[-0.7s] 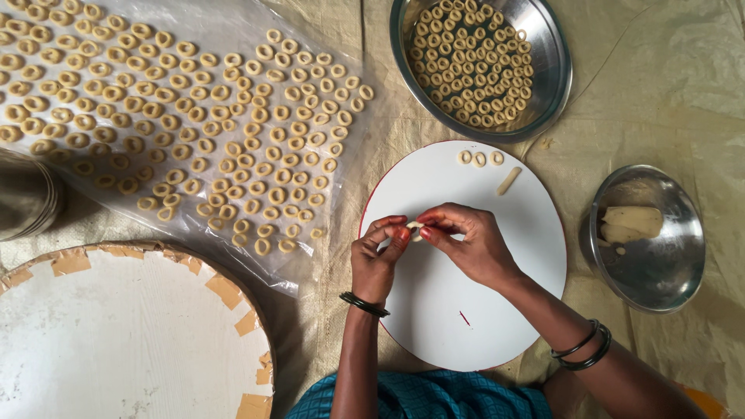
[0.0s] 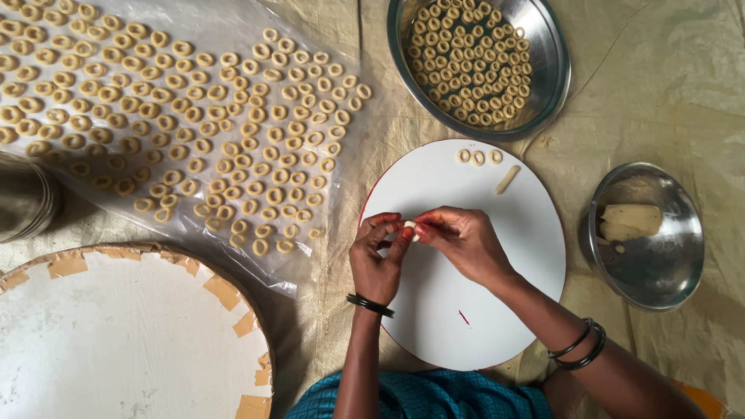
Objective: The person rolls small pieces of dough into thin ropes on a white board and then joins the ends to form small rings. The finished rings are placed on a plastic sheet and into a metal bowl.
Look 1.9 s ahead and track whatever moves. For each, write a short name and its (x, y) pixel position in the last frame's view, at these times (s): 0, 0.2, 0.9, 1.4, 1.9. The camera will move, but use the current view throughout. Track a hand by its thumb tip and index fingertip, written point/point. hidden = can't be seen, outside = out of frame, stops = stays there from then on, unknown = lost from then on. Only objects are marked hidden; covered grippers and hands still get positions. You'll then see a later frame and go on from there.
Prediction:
small dough ring: (412, 229) (412, 230) (484, 182) (476, 182) (476, 182)
left hand: (408, 231)/(406, 224) (408, 232)/(406, 226) (411, 243)/(402, 223) (418, 255)/(408, 225) (431, 292)/(425, 241)
right hand: (420, 230)/(415, 224) (422, 227)/(416, 221) (490, 181)/(490, 169) (531, 231)/(531, 218) (646, 352)/(661, 325)

